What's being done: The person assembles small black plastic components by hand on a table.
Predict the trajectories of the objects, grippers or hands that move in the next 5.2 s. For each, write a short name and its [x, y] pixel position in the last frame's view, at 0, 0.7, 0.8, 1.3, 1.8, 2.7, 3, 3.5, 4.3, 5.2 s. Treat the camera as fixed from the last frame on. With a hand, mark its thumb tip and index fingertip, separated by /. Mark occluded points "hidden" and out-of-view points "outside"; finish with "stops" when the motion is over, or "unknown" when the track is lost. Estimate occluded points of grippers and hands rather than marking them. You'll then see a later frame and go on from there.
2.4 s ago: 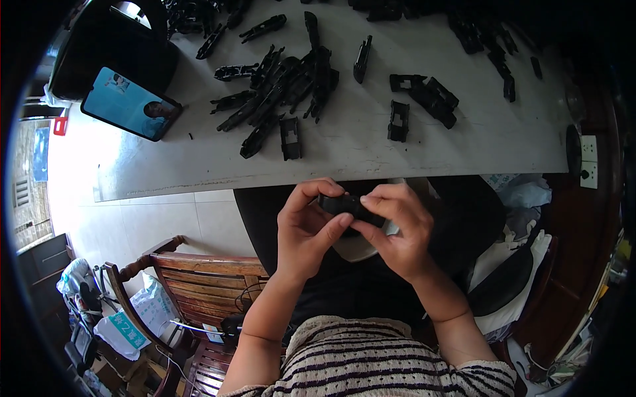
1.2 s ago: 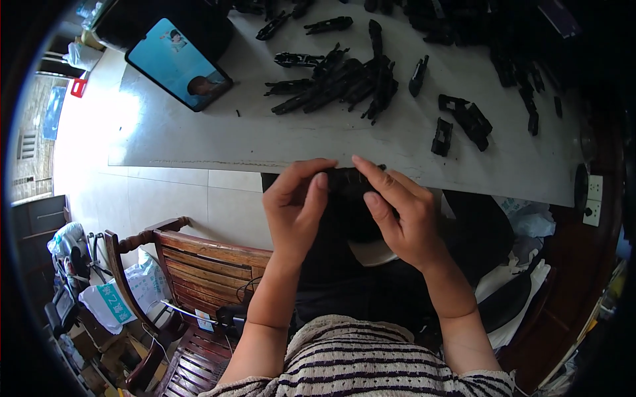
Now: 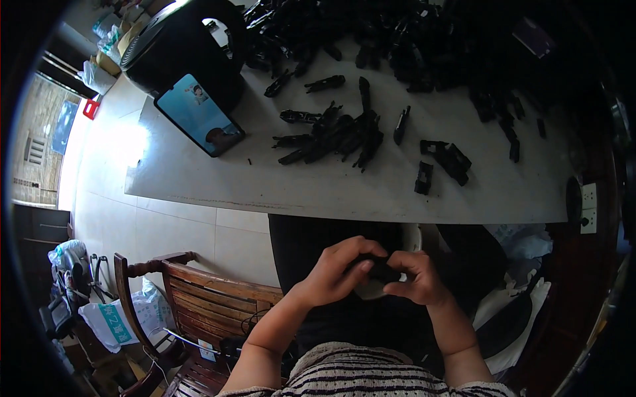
black plastic bracket: [423, 178] [408, 187] [392, 204] [394, 223] hidden hidden hidden hidden hidden hidden
black plastic lever: hidden [335, 130] [336, 172] [366, 214] hidden hidden hidden hidden hidden hidden
black plastic lever: [295, 156] [295, 156] [295, 156] [295, 156] [300, 147] [382, 197] [375, 225] hidden hidden hidden
black plastic bracket: [455, 171] [455, 171] [455, 171] [455, 171] [448, 165] [408, 198] [402, 230] hidden hidden hidden
black plastic bracket: [433, 148] [433, 148] [433, 148] [433, 148] [433, 148] [433, 148] [433, 148] [442, 169] [401, 207] hidden
black plastic lever: hidden hidden hidden hidden hidden hidden hidden [355, 152] [374, 196] hidden
left hand: [369, 264]/[379, 250] [323, 157]/[330, 128] [335, 177]/[339, 148] [369, 220]/[365, 194] [296, 159]/[300, 128] [389, 202]/[381, 187] [377, 223]/[376, 201] [353, 153]/[360, 137] [382, 194]/[379, 182] [371, 165]/[369, 149]
right hand: [382, 284]/[387, 275] [409, 191]/[411, 165] [401, 204]/[384, 183] [383, 233]/[385, 215] [437, 169]/[448, 158] [418, 199]/[426, 196] [407, 238]/[411, 238] [445, 176]/[447, 161] [402, 216]/[401, 193] [462, 153]/[467, 142]

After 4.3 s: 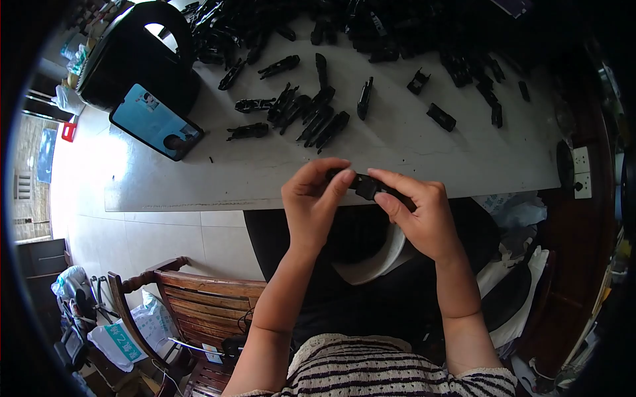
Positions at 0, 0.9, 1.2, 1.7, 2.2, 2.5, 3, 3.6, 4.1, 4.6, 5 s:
black plastic bracket: [441, 117] [436, 116] [408, 143] [369, 191] hidden hidden hidden hidden hidden hidden hidden
black plastic bracket: [418, 81] [418, 81] [418, 81] [418, 81] [418, 81] [421, 99] [428, 146] [407, 186] [422, 188] [401, 223] [398, 237]
black plastic lever: [365, 99] [365, 99] [365, 99] [365, 99] [365, 99] [382, 103] [395, 168] [360, 188] [382, 186] [360, 219] [362, 235]
black plastic lever: hidden [342, 132] [333, 161] [345, 174] hidden hidden hidden hidden hidden hidden hidden
left hand: [351, 176]/[346, 163] [339, 145]/[334, 129] [337, 168]/[333, 152] [359, 184]/[345, 155] [351, 147]/[351, 134] [371, 119]/[368, 105] [407, 173]/[404, 149] [379, 193]/[369, 174] [383, 204]/[382, 172] [361, 226]/[357, 200] [363, 247]/[363, 218]
right hand: [375, 198]/[372, 173] [439, 123]/[443, 111] [403, 157]/[410, 147] [365, 193]/[371, 174] [427, 103]/[422, 85] [429, 106]/[423, 90] [415, 140]/[425, 128] [400, 170]/[405, 164] [441, 170]/[422, 169] [411, 241]/[387, 194] [413, 240]/[393, 235]

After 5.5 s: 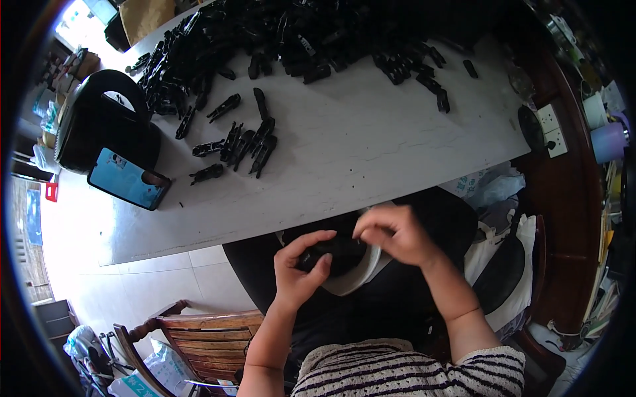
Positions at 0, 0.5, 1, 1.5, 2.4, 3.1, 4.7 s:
black plastic lever: [207, 174] [207, 174] [240, 197] [290, 206] hidden hidden hidden
black plastic bracket: hidden hidden [329, 146] [320, 209] hidden hidden hidden
black plastic lever: [263, 155] [263, 155] [263, 155] [263, 155] [263, 155] [301, 167] hidden
black plastic bracket: hidden hidden [316, 132] [318, 134] [318, 134] [330, 187] hidden
left hand: [327, 256]/[326, 231] [236, 206]/[230, 183] [247, 210]/[240, 188] [296, 213]/[286, 193] [289, 193]/[285, 180] [308, 186]/[292, 161] [284, 169]/[273, 149]
right hand: [365, 233]/[365, 227] [386, 79]/[396, 59] [332, 154]/[329, 129] [327, 190]/[317, 198] [319, 175]/[333, 171] [342, 185]/[337, 171] [386, 148]/[383, 144]

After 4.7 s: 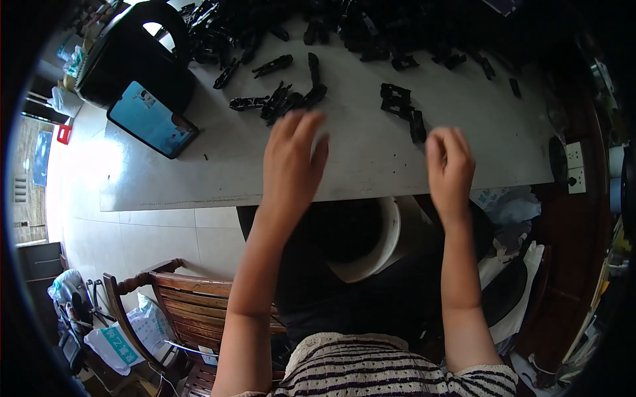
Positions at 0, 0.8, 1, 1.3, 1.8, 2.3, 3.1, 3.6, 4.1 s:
black plastic bracket: [417, 126] [381, 182] [382, 188] hidden hidden hidden hidden hidden hidden
black plastic lever: [312, 97] [350, 176] [349, 187] hidden hidden hidden hidden hidden hidden
black plastic bracket: [396, 107] [396, 107] [396, 107] [389, 109] [375, 153] [374, 165] hidden hidden hidden
black plastic bracket: [396, 93] [396, 93] [396, 93] [396, 93] [396, 93] [396, 93] [389, 110] [348, 166] [351, 182]
black plastic lever: [286, 110] [286, 110] [286, 110] [288, 104] [320, 129] [339, 162] hidden hidden hidden
black plastic lever: [275, 101] [275, 101] [275, 101] [275, 101] [275, 101] [275, 101] [276, 104] [322, 157] [319, 173]
left hand: [324, 141]/[318, 118] [367, 189]/[365, 160] [363, 194]/[361, 172] [298, 127]/[298, 118] [325, 136]/[321, 110] [358, 164]/[352, 145] [273, 124]/[273, 108] [324, 147]/[325, 142] [327, 179]/[321, 159]
right hand: [428, 142]/[426, 137] [372, 190]/[375, 167] [376, 202]/[383, 189] [390, 119]/[400, 116] [375, 168]/[383, 142] [371, 173]/[384, 160] [397, 120]/[399, 108] [367, 156]/[353, 144] [354, 183]/[356, 178]

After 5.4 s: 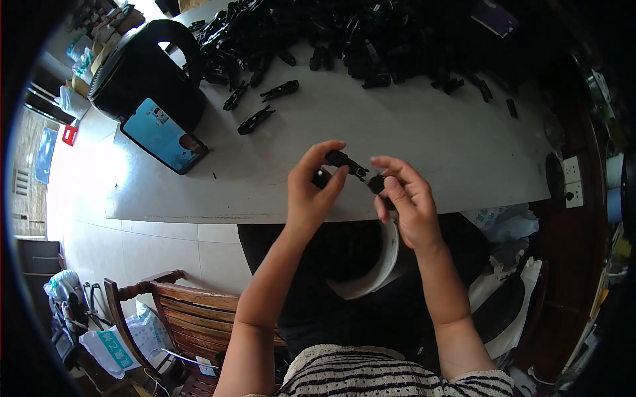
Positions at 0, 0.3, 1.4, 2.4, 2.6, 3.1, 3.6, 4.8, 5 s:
black plastic lever: [346, 164] [356, 182] hidden hidden hidden hidden hidden hidden hidden
black plastic lever: [255, 120] [255, 120] [255, 121] [325, 187] [331, 196] [326, 201] hidden hidden hidden
black plastic bracket: [376, 81] [376, 81] [374, 90] [356, 189] [360, 199] [357, 207] hidden hidden hidden
bunch of black plastic levers: hidden hidden hidden hidden hidden hidden hidden [292, 86] [307, 107]
bunch of black plastic brackets: hidden hidden hidden hidden hidden hidden hidden [396, 80] [393, 100]
left hand: [346, 172]/[341, 148] [363, 190]/[357, 169] [251, 143]/[244, 118] [315, 179]/[326, 191] [321, 184]/[334, 199] [341, 203]/[341, 202] [343, 251]/[345, 223] [305, 102]/[307, 69] [320, 128]/[325, 95]
right hand: [386, 177]/[373, 165] [376, 179]/[375, 159] [381, 104]/[373, 91] [354, 204]/[361, 179] [358, 214]/[367, 193] [353, 217]/[359, 194] [381, 245]/[384, 233] [376, 97]/[383, 65] [373, 119]/[377, 88]

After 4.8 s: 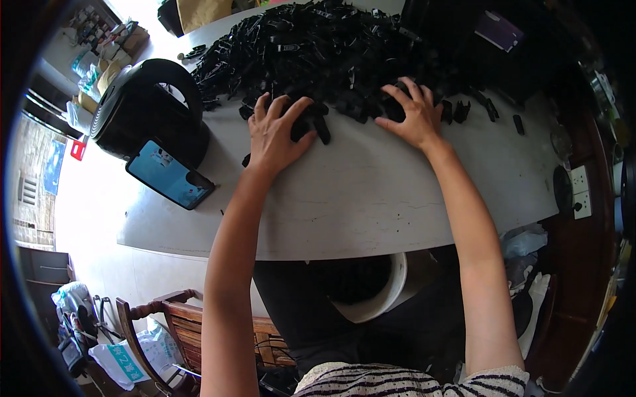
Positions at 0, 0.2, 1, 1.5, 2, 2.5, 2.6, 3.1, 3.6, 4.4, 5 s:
bunch of black plastic levers: [293, 119] [310, 142] [303, 179] stops
bunch of black plastic brackets: [399, 104] [397, 128] [406, 177] stops
black plastic lever: hidden hidden hidden hidden [355, 232] [344, 244] [355, 247] [353, 260] [365, 275] hidden hidden
black plastic bracket: hidden hidden hidden [383, 223] [409, 252] [384, 247] [401, 245] [384, 265] [392, 280] hidden hidden
black plastic lever: hidden hidden [282, 233] [282, 233] [282, 233] [282, 233] [282, 233] [282, 233] [282, 233] [282, 233] [286, 257]
black plastic bracket: hidden hidden hidden hidden hidden hidden hidden hidden [396, 209] [396, 209] [347, 279]
left hand: [308, 133]/[308, 100] [324, 160]/[327, 127] [354, 207]/[361, 198] [370, 220]/[379, 210] [364, 245]/[365, 226] [359, 256]/[358, 234] [361, 256]/[362, 237] [356, 268]/[360, 251] [373, 280]/[369, 261] [277, 270]/[275, 260] [279, 265]/[278, 263]
right hand: [379, 123]/[385, 89] [377, 147]/[380, 115] [370, 229]/[369, 221] [385, 239]/[381, 231] [397, 266]/[410, 254] [381, 260]/[394, 231] [396, 260]/[412, 228] [398, 262]/[380, 239] [381, 275]/[388, 246] [421, 216]/[419, 206] [345, 285]/[347, 267]

